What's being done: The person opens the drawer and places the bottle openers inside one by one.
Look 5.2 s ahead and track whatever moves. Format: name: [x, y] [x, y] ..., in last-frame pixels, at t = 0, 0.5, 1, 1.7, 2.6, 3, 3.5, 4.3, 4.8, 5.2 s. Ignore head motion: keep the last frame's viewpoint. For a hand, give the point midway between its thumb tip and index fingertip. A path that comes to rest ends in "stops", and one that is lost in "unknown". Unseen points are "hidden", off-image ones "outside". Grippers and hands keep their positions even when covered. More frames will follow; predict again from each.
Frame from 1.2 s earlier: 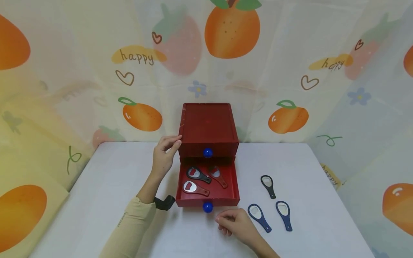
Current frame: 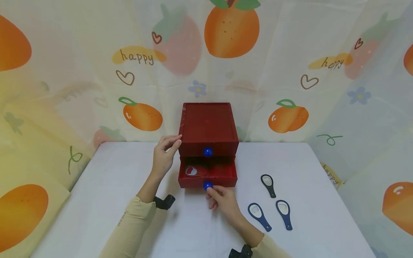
red drawer with blue knob: [208, 174] [208, 162] stops
red drawer with blue knob: hidden [206, 173] [206, 173] [206, 173] [207, 173] [207, 175] [207, 182] [208, 191] stops
right hand: [204, 190] [203, 170] [204, 170] [211, 174] [203, 177] [204, 182] [203, 193] [203, 212] [211, 216] [235, 212]

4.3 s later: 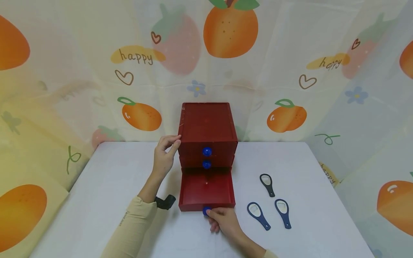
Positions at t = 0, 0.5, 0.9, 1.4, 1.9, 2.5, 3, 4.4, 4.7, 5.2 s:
blue bottle opener: [283, 212] [283, 212] [283, 212] [283, 212] [283, 211] [282, 208] [281, 207] [250, 183] [242, 181] [221, 180]
right hand: [202, 211] [210, 215] [234, 211] [267, 209] [284, 225] [285, 222] [283, 219] [252, 193] [243, 190] [226, 188]

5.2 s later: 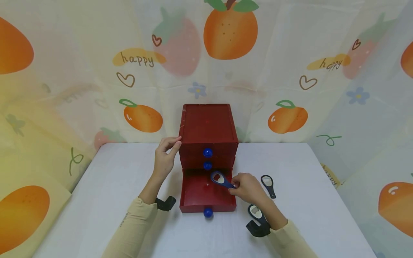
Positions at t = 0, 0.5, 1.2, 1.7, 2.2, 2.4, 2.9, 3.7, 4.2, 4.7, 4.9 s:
blue bottle opener: [222, 181] [208, 184] [199, 191] [199, 199] stops
right hand: [227, 189] [212, 190] [206, 197] [202, 199] [204, 196] [211, 195] [233, 193] [262, 221] [263, 228] stops

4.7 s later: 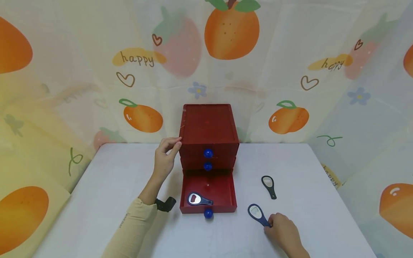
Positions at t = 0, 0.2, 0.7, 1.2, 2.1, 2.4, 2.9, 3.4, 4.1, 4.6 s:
blue bottle opener: [259, 216] [258, 216] [260, 213] [259, 211] [244, 193] [234, 187] [215, 182] [204, 182] [198, 186] [198, 187]
right hand: [263, 228] [262, 227] [263, 224] [262, 221] [247, 203] [237, 197] [219, 190] [208, 189] [201, 188] [206, 186]

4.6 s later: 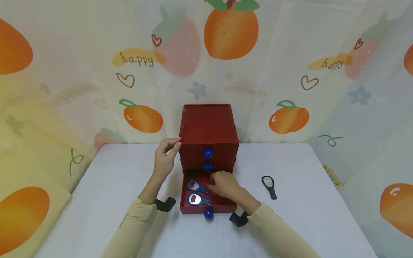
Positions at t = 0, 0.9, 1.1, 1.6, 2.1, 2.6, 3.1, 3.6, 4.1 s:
black bottle opener: [269, 186] [269, 186] [269, 186] [269, 186] [270, 186] [270, 186] [266, 182] [254, 179] [237, 181]
right hand: [206, 186] [235, 180] [243, 181] [263, 187] [269, 195] [270, 196] [266, 192] [255, 187] [239, 189]

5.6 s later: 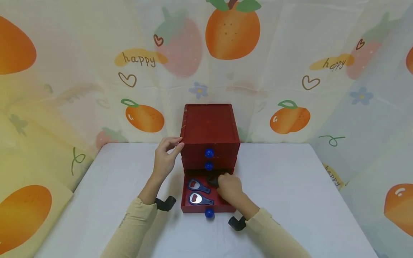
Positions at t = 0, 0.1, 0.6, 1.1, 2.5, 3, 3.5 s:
red drawer with blue knob: [209, 192] [209, 192] [209, 192] [209, 192] [209, 191] [209, 182] [209, 174]
right hand: [217, 187] [217, 188] [213, 188] [210, 192] [204, 216] [204, 198] [204, 182]

